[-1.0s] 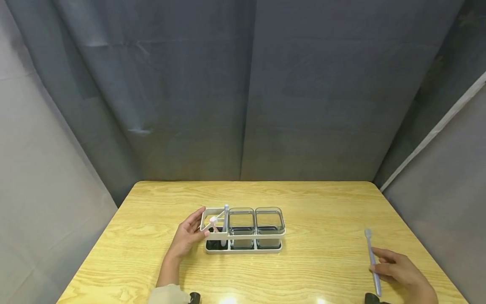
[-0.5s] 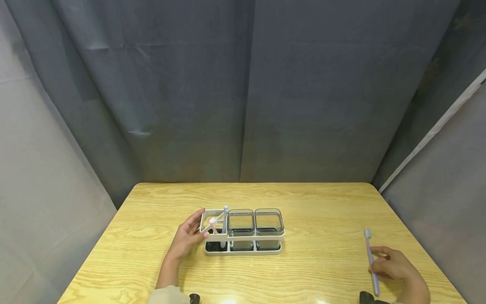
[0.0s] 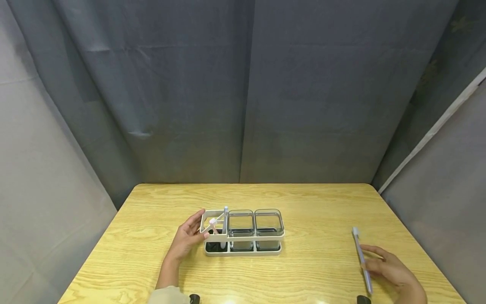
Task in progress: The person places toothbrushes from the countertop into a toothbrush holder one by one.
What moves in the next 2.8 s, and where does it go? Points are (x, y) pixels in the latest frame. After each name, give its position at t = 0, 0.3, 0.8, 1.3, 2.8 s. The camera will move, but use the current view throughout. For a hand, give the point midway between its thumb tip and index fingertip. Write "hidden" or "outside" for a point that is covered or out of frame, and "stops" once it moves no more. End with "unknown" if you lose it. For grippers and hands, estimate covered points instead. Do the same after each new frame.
lavender toothbrush: (361, 259) (360, 254) (351, 239) (333, 228) (288, 207)
right hand: (364, 252) (364, 248) (353, 234) (336, 224) (293, 206)

